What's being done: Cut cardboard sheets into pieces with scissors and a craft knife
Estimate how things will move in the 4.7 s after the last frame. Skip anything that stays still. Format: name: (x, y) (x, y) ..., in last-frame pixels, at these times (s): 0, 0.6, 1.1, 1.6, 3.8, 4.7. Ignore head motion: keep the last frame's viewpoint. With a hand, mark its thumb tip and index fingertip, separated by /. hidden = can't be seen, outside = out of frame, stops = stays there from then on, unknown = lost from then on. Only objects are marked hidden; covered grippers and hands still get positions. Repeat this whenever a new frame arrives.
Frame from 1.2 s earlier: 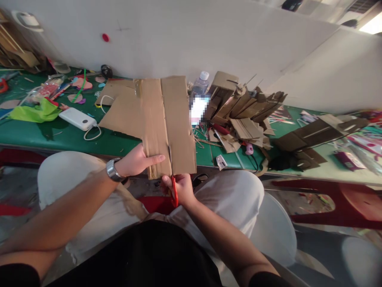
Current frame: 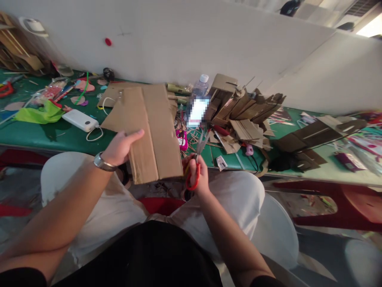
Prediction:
red-handled scissors: (195, 161) (195, 162) (180, 169) (180, 168) (176, 173) (171, 179)
creased cardboard piece: (149, 133) (165, 157) (165, 162) (168, 163) (128, 120) (139, 121)
left hand: (143, 130)/(143, 128) (163, 156)/(171, 155) (168, 158)/(175, 165) (173, 161)/(173, 164) (125, 119)/(115, 113) (136, 123)/(131, 120)
right hand: (189, 160)/(187, 160) (182, 163)/(186, 158) (169, 167)/(173, 163) (168, 168)/(172, 164) (174, 180)/(166, 167) (170, 182)/(159, 169)

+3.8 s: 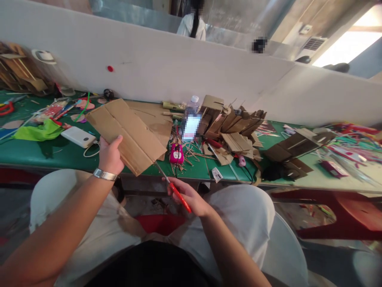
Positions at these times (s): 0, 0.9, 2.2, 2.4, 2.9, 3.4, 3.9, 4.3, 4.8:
red-handled scissors: (173, 187) (168, 193) (170, 193) (170, 193) (170, 195) (174, 190) (171, 189) stops
creased cardboard piece: (127, 136) (137, 137) (141, 132) (142, 132) (142, 131) (137, 125) (143, 126) (135, 122) (143, 134)
left hand: (123, 136)/(115, 130) (135, 139)/(130, 136) (147, 150)/(144, 141) (149, 152)/(145, 141) (148, 154)/(146, 147) (148, 154)/(145, 149) (148, 155)/(144, 155) (145, 150)/(139, 152) (151, 155)/(149, 150)
right hand: (171, 194)/(163, 181) (167, 196)/(156, 183) (170, 191)/(157, 189) (169, 189)/(157, 190) (167, 191)/(157, 190) (170, 189)/(161, 187) (169, 190)/(161, 188) (173, 194)/(161, 187) (172, 192)/(162, 184)

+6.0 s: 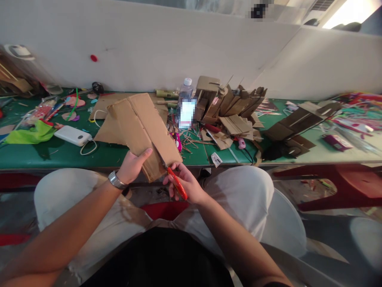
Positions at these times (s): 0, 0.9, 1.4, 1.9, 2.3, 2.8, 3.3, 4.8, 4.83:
red-handled scissors: (171, 173) (171, 175) (171, 175) (172, 176) (170, 178) (171, 179) (171, 178) (167, 185) (167, 185)
creased cardboard piece: (144, 136) (144, 136) (147, 139) (150, 140) (144, 142) (149, 143) (147, 142) (146, 153) (146, 153)
left hand: (152, 150)/(151, 144) (151, 149)/(150, 147) (152, 151)/(152, 147) (157, 155)/(157, 151) (150, 148)/(147, 145) (155, 154)/(153, 150) (153, 152)/(151, 148) (146, 145)/(144, 142) (146, 144)/(144, 142)
right hand: (168, 175)/(173, 170) (164, 177)/(170, 173) (165, 175)/(172, 175) (164, 173)/(171, 175) (163, 177)/(170, 179) (162, 179)/(169, 180) (160, 178)/(168, 180) (154, 182)/(165, 189) (153, 183)/(164, 189)

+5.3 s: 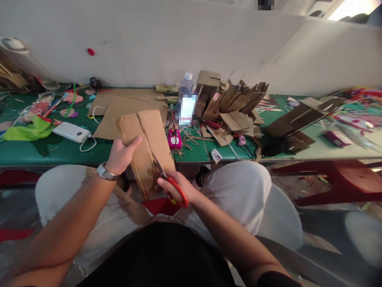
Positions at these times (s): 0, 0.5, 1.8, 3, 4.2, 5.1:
red-handled scissors: (168, 180) (169, 175) (154, 129) (156, 118) (201, 137) (200, 138)
creased cardboard piece: (143, 150) (152, 158) hidden (115, 115) (131, 130) (131, 134)
narrow cardboard strip: hidden hidden (140, 100) (154, 111) stops
left hand: (142, 137)/(140, 134) (155, 149)/(153, 145) unknown
right hand: (156, 180)/(164, 186) (160, 173)/(163, 183) (133, 122)/(149, 137) (144, 121)/(154, 122) (194, 141)/(198, 133) (202, 140)/(197, 135)

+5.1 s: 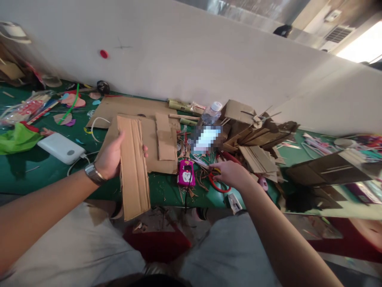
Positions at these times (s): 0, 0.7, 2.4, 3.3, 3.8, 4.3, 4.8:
red-handled scissors: (213, 173) (212, 174) (211, 176) (234, 168) (234, 165) (196, 192) (184, 213)
creased cardboard piece: (134, 167) (134, 164) hidden (159, 170) (185, 202) (152, 156) (152, 160)
right hand: (215, 177)/(209, 168) (213, 169)/(212, 160) (215, 180)/(209, 164) (212, 165)/(219, 157) (219, 161)/(219, 154) (189, 196)/(184, 189) (174, 218)/(172, 214)

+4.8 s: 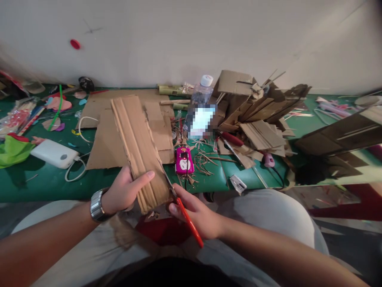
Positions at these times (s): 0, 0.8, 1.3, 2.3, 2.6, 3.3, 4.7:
red-handled scissors: (179, 203) (181, 201) (184, 197) (178, 197) (179, 197) (179, 199) (180, 194)
creased cardboard piece: (141, 153) (142, 153) (136, 154) (132, 153) (133, 151) (135, 153) (147, 162)
left hand: (156, 169)/(155, 162) (163, 178)/(161, 169) (166, 185)/(166, 179) (154, 168)/(156, 166) (154, 168)/(156, 167) (154, 169)/(156, 164) (168, 180)/(170, 181)
right hand: (166, 209)/(169, 204) (163, 210)/(178, 206) (166, 207)/(175, 202) (171, 202)/(166, 189) (170, 203)/(167, 196) (170, 203)/(167, 200) (168, 198)/(167, 194)

